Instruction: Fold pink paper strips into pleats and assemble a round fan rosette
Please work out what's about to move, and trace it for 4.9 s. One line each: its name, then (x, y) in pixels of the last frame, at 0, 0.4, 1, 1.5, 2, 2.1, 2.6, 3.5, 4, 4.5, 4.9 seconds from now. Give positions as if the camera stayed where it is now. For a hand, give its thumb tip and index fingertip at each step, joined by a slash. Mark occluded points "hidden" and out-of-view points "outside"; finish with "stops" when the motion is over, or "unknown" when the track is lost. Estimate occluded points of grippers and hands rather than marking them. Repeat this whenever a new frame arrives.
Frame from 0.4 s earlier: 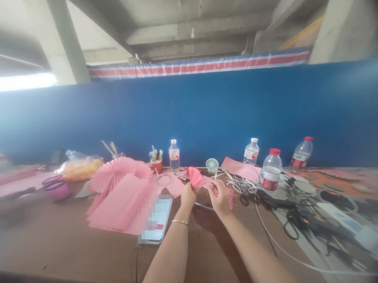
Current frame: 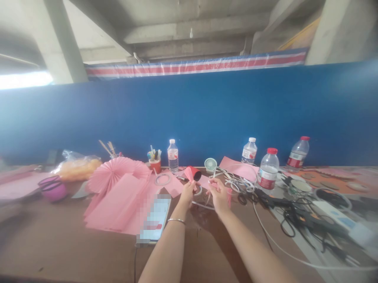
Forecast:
pink pleated paper fan segment: (190, 175) (195, 182) (199, 183) (200, 188) (201, 189) (201, 189) (202, 188) (200, 186) (201, 185) (199, 182) (199, 182)
left hand: (196, 181)/(199, 184) (198, 182)/(198, 182) (191, 181)/(190, 180) (199, 186)/(198, 185) (202, 189)/(202, 187) (202, 189)/(202, 187) (204, 190)/(204, 188) (195, 183)/(193, 182) (194, 181)/(192, 180) (186, 180)/(184, 179) (186, 180)/(184, 179)
right hand: (210, 184)/(210, 183) (201, 189)/(206, 191) (212, 185)/(214, 186) (203, 189)/(205, 185) (205, 188)/(209, 188) (206, 189)/(209, 188) (206, 190)/(209, 189) (205, 189)/(207, 194) (207, 188)/(210, 195) (209, 185)/(208, 189) (211, 184)/(210, 184)

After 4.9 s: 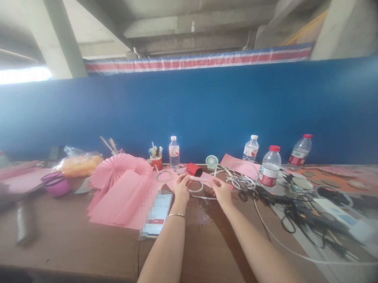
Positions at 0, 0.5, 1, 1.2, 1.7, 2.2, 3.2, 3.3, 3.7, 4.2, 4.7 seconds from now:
pink pleated paper fan segment: (200, 178) (200, 178) (202, 189) (206, 190) (205, 179) (205, 181) stops
left hand: (188, 176)/(185, 175) (191, 176)/(189, 172) (202, 181)/(203, 179) (206, 185)/(207, 182) (204, 180)/(205, 180) (204, 180)/(204, 182) (207, 182)/(210, 181) stops
right hand: (212, 181)/(212, 181) (209, 183)/(208, 185) (206, 184)/(206, 187) (207, 183)/(209, 183) (209, 180)/(206, 179) (208, 182)/(205, 183) (211, 182)/(207, 180) stops

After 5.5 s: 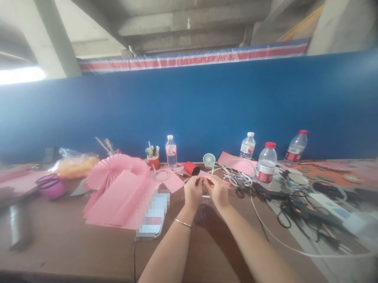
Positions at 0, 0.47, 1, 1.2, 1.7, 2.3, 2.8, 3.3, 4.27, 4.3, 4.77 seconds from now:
pink pleated paper fan segment: (203, 181) (205, 181) (204, 181) (193, 173) (185, 172) (195, 174) stops
left hand: (201, 180)/(203, 179) (203, 181)/(206, 180) (196, 176)/(198, 176) (185, 175)/(186, 176) (177, 176)/(176, 177) (188, 178)/(186, 179) stops
right hand: (207, 180)/(204, 178) (208, 180)/(206, 180) (213, 176)/(212, 178) (222, 174)/(223, 174) (217, 177)/(216, 182) (209, 176)/(207, 172) (211, 175)/(209, 173) (212, 175)/(211, 174) stops

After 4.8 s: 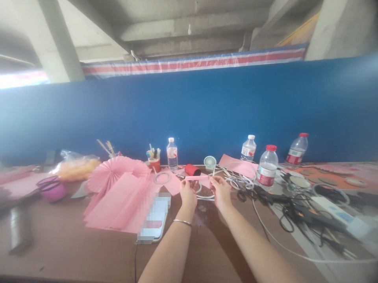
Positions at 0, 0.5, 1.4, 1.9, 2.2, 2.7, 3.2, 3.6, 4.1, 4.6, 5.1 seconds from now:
pink pleated paper fan segment: (197, 178) (198, 177) (188, 181) (189, 180) (191, 180) (199, 177) (191, 173) stops
pink pleated paper fan segment: hidden hidden (216, 187) (224, 175) (222, 174) (211, 180) (219, 174) (218, 175) stops
left hand: (189, 180)/(188, 181) (190, 179)/(189, 180) (181, 182)/(182, 180) (183, 180)/(181, 182) (185, 180)/(181, 182) (201, 181)/(200, 181) (198, 179)/(194, 176) (201, 182)/(196, 178) (202, 181)/(198, 179) (203, 182)/(201, 182) (203, 182)/(201, 182)

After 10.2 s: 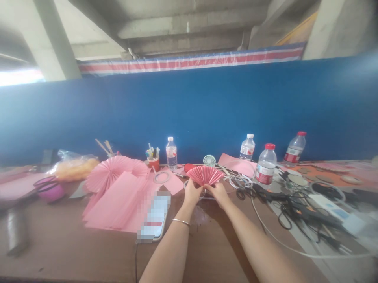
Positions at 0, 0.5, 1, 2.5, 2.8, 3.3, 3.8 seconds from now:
pink pleated paper fan segment: (197, 175) (204, 179) (209, 181) (196, 172) (194, 172) (190, 165) (192, 164)
pink pleated paper fan segment: (213, 175) (210, 179) (214, 180) (214, 174) (215, 172) (211, 166) (214, 165)
left hand: (206, 186)/(200, 178) (206, 188)/(209, 179) (206, 188)/(211, 180) (201, 179)/(200, 176) (191, 176)/(191, 175) (187, 175)/(186, 175) (193, 177)/(191, 174)
right hand: (205, 186)/(205, 184) (203, 185)/(201, 178) (210, 180)/(209, 179) (216, 177)/(216, 176) (218, 176)/(219, 176) (217, 177)/(218, 176) (215, 179)/(216, 175)

